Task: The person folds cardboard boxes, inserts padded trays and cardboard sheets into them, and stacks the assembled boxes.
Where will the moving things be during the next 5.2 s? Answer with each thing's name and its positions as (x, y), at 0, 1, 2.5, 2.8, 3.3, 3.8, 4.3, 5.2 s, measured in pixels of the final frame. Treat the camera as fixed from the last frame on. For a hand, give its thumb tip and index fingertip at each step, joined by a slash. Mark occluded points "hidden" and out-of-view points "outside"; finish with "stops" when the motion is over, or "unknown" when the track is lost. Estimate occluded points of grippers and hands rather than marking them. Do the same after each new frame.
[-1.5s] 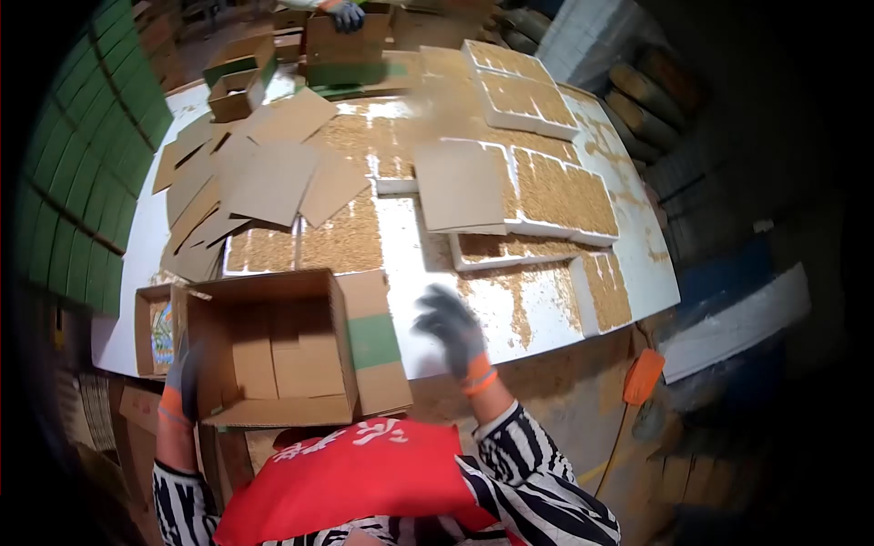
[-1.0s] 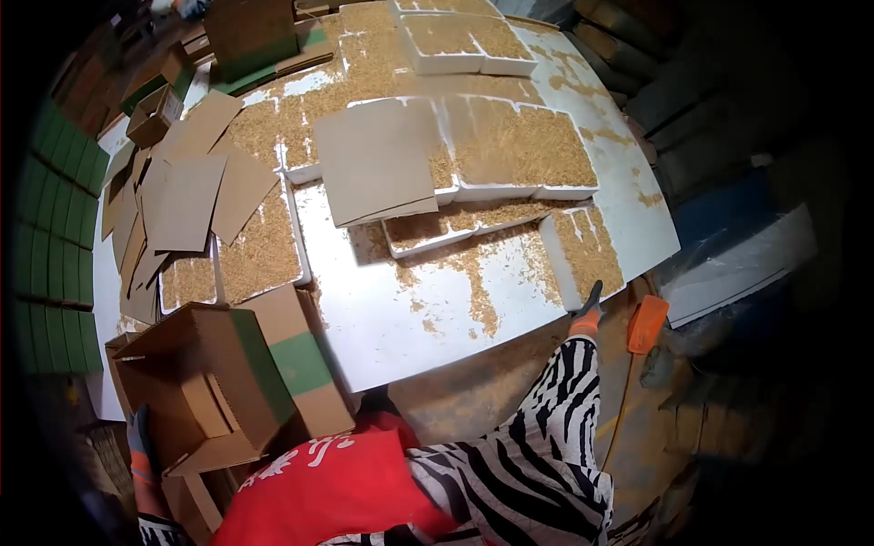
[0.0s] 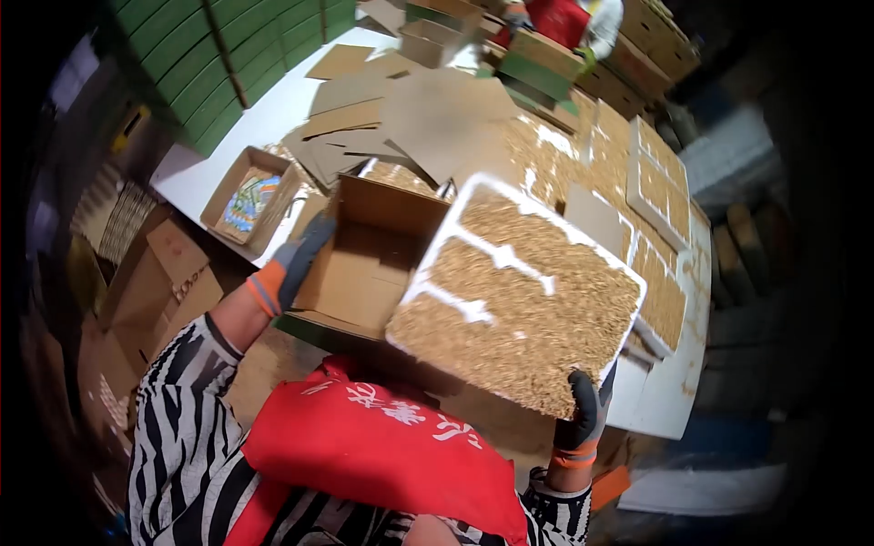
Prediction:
green and brown cardboard box: (371, 266) (392, 299) (392, 299) (395, 289) (403, 292) (380, 305) (143, 190) (193, 182)
green and brown cardboard box: (328, 332) (328, 332) (328, 332) (328, 332) (328, 332) (328, 332) (328, 332) (406, 311)
white foam tray of husks: (516, 293) (396, 311) (396, 311) hidden hidden hidden hidden hidden
brown cardboard sheet: (595, 221) (595, 221) (458, 232) (360, 284) (374, 288) (354, 293) (145, 198) hidden
small colorful leaflet: hidden (253, 203) (317, 278) hidden hidden hidden hidden hidden
left hand: (341, 239)/(344, 234) (251, 231)/(234, 215) (324, 287)/(334, 249) (299, 249)/(285, 205) (337, 269)/(331, 261) (329, 288)/(305, 243) (111, 197)/(119, 191) (313, 258)/(288, 237)
right hand: (578, 380)/(581, 357) (445, 165)/(447, 165) (541, 308)/(586, 276) (459, 340)/(470, 309) (444, 322)/(420, 279) (432, 312)/(446, 300) (343, 287)/(355, 254) (478, 316)/(493, 313)

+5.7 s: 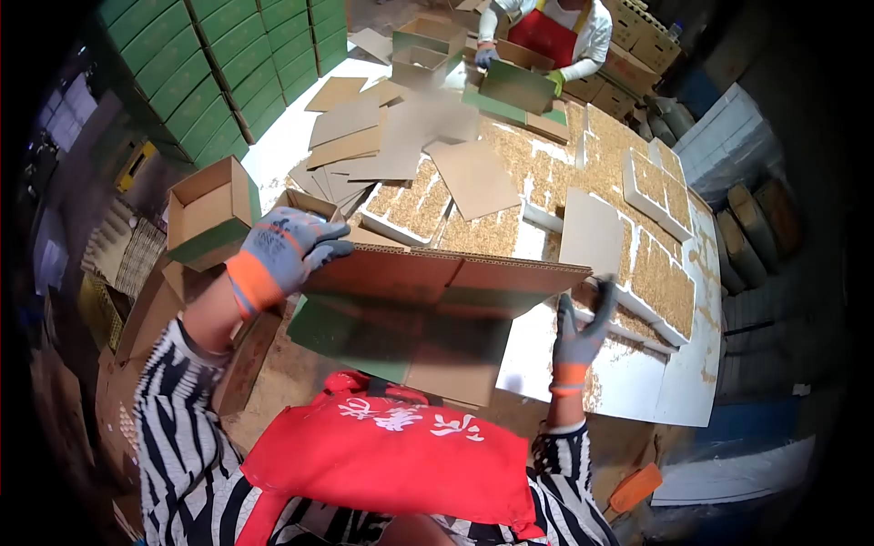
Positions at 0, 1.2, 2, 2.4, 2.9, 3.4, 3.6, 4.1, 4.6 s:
green and brown cardboard box: (437, 280) (419, 310) (391, 324) (355, 335) (390, 329) (374, 330) (372, 333) (373, 323) (402, 315)
white foam tray of husks: (649, 269) (649, 269) (649, 269) (649, 269) (649, 269) (649, 269) (649, 271) (635, 313) (638, 328)
left hand: (336, 257)/(342, 236) (370, 286)/(386, 266) (395, 337)/(384, 305) (361, 285)/(329, 256) (307, 234)/(332, 232) (319, 266)/(313, 241) (319, 267)/(313, 241) (320, 263)/(310, 242) (347, 257)/(331, 235)
right hand: (567, 299)/(609, 279) (448, 329)/(458, 275) (440, 351)/(450, 296) (521, 307)/(513, 285) (430, 421)/(427, 406) (636, 303)/(623, 303) (639, 286)/(627, 288) (626, 341)/(625, 341) (656, 380)/(643, 359)

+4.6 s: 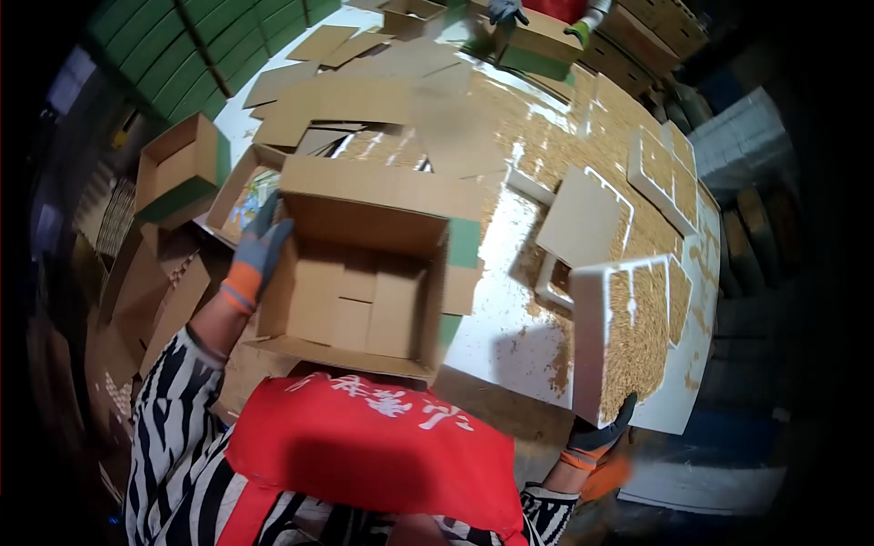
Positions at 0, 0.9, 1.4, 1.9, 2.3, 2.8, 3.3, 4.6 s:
green and brown cardboard box: (352, 287) (357, 301) (359, 300) (359, 300) (359, 300) (363, 289) (373, 302) (181, 156)
white foam tray of husks: (621, 334) (342, 299) (344, 302) (344, 302) (344, 302) hidden hidden hidden
brown cardboard sheet: (580, 218) (580, 218) (580, 218) (570, 216) (400, 239) (341, 295) (353, 300) (172, 155)
small colorful leaflet: hidden hidden (267, 192) (236, 172) hidden hidden hidden hidden
left hand: (288, 222)/(277, 197) (269, 193)/(270, 181) (263, 201)/(255, 197) (226, 182)/(230, 182) (253, 275)/(263, 235) (264, 248)/(279, 224) (318, 305)/(296, 252) (141, 217)/(145, 207)
right hand: (631, 398)/(621, 371) (408, 338)/(437, 317) (502, 231)/(523, 208) (584, 214)/(593, 195) (479, 254)/(555, 208) (386, 327)/(371, 293) (401, 313)/(424, 293) (199, 142)/(214, 138)

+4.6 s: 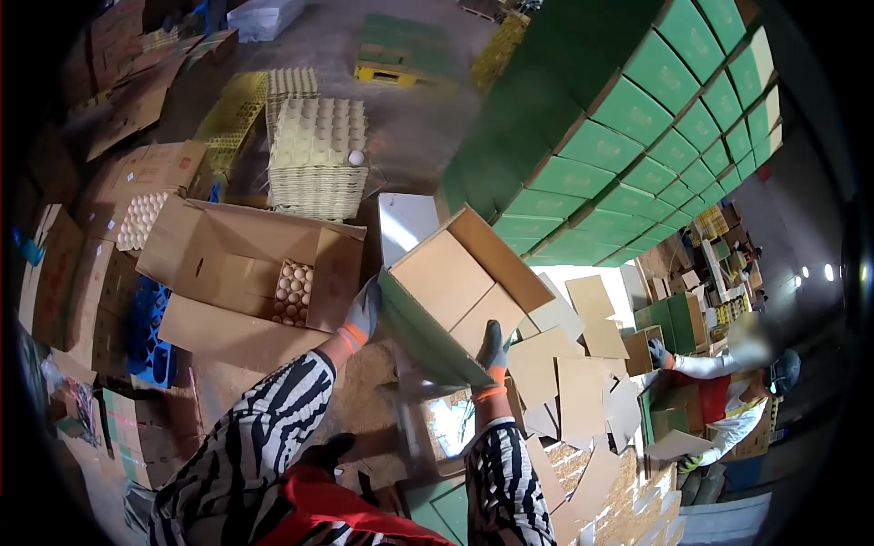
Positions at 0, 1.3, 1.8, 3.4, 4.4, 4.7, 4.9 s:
green and brown cardboard box: hidden (518, 516) outside outside (486, 543) (496, 545) outside
left hand: (370, 289)/(377, 276) (472, 534)/(498, 513) outside outside/(532, 532) (492, 506)/(509, 490) (507, 505)/(506, 485) (518, 515)/(514, 494)
right hand: (493, 326)/(491, 319) outside outside outside outside outside outside

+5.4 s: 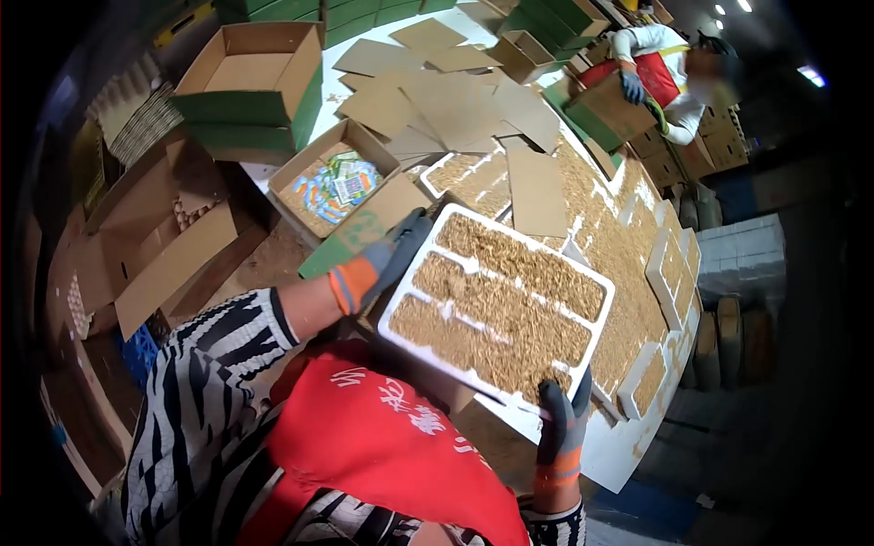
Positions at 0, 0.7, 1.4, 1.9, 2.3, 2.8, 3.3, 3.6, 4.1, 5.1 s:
green and brown cardboard box: (430, 321) (467, 297) (467, 297) (467, 298) (467, 291) (477, 305) (468, 303) (475, 274) (333, 34) (244, 44)
green and brown cardboard box: (362, 239) (362, 239) (362, 239) (362, 239) (362, 239) (362, 239) (362, 239) (362, 239) (362, 239) (432, 295)
white foam tray of husks: (497, 307) (464, 294) (464, 294) (464, 294) hidden hidden hidden hidden hidden hidden
brown cardboard sheet: (535, 188) (535, 188) (535, 184) (459, 298) (460, 286) (463, 300) (458, 303) (510, 295) (336, 47) hidden
small colorful leaflet: hidden (353, 176) (475, 236) hidden hidden hidden hidden hidden hidden hidden
left hand: (422, 224)/(433, 218) (349, 193)/(336, 173) (433, 228)/(448, 214) (385, 232)/(398, 212) (408, 250)/(403, 214) (414, 256)/(427, 223) (441, 305)/(412, 250) (372, 207)/(376, 180) (169, 106)/(193, 99) (397, 282)/(400, 234)
right hand: (553, 387)/(570, 356) (553, 298)/(553, 289) (530, 221)/(543, 210) (490, 368)/(481, 350) (440, 340)/(431, 285) (464, 342)/(454, 296) (498, 328)/(516, 310) (534, 296)/(532, 271) (367, 54)/(375, 52) (512, 340)/(523, 340)

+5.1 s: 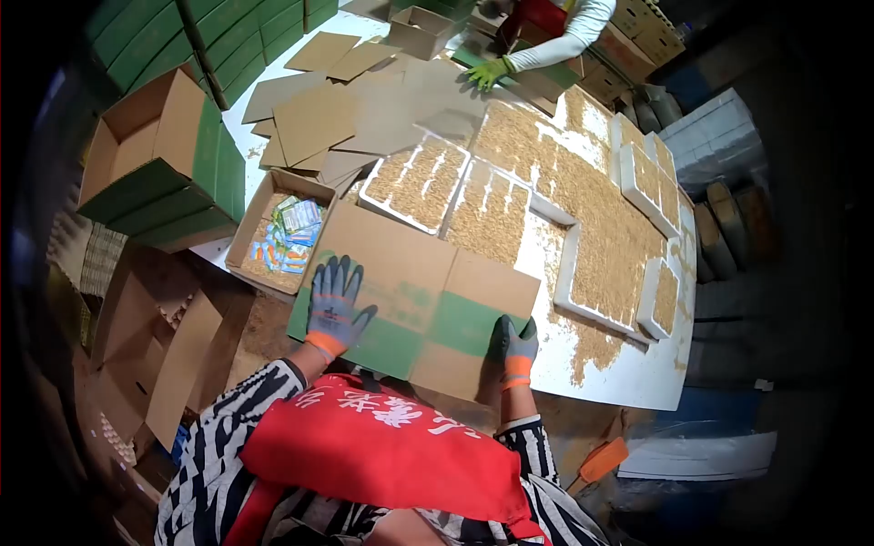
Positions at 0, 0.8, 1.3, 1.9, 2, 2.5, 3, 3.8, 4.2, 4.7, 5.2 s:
green and brown cardboard box: (414, 303) (476, 339) (446, 334) (411, 338) (416, 337) (427, 321) (421, 305) (433, 310) (409, 321) (411, 338) (381, 315)
white foam tray of husks: (590, 270) (590, 270) (590, 270) (590, 270) (590, 270) (590, 270) (603, 278) (576, 361) (520, 338) (440, 331) (392, 321)
left hand: (372, 308)/(355, 263) (410, 336)/(411, 307) (429, 334)/(413, 306) (381, 285)/(332, 234) (388, 294)/(347, 237) (338, 243)/(354, 226) (349, 314)/(341, 268) (364, 299)/(360, 251) (381, 292)/(370, 256) (333, 271)/(338, 250) (294, 221)/(275, 211)
right hand: (507, 318)/(518, 312) (492, 378)/(515, 320) (501, 433)/(492, 401) (496, 365)/(493, 327) (548, 318)/(539, 293) (482, 415)/(478, 390) (577, 311)/(592, 301) (592, 400)/(583, 386) (594, 372)/(597, 336) (502, 345)/(524, 334) (376, 191)/(387, 182)

